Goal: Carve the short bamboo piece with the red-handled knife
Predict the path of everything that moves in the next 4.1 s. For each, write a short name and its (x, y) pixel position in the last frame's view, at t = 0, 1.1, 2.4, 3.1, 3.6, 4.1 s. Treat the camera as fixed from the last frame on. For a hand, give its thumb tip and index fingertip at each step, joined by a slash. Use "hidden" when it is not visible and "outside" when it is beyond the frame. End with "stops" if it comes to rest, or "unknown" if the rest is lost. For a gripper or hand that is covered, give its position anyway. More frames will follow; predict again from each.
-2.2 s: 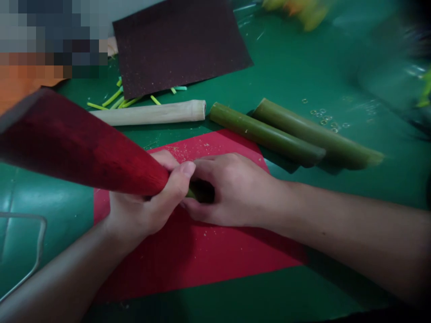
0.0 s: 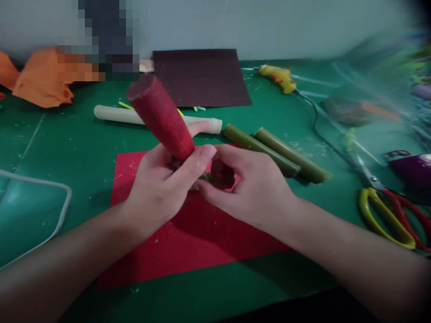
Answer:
red-handled knife: (166, 126) (275, 133) (282, 142) (280, 137) (282, 145) (291, 159)
short green bamboo piece: (203, 179) (205, 181) (212, 185) (212, 184) (211, 183) (207, 179)
left hand: (219, 144)/(220, 137) (201, 147)/(217, 167) (193, 188)/(192, 185) (195, 188)/(200, 181) (196, 185)/(200, 185) (197, 178)/(193, 183)
right hand: (201, 178)/(197, 168) (217, 153)/(225, 167) (217, 156)/(222, 170) (217, 156)/(225, 169) (220, 158)/(225, 173) (218, 154)/(219, 170)

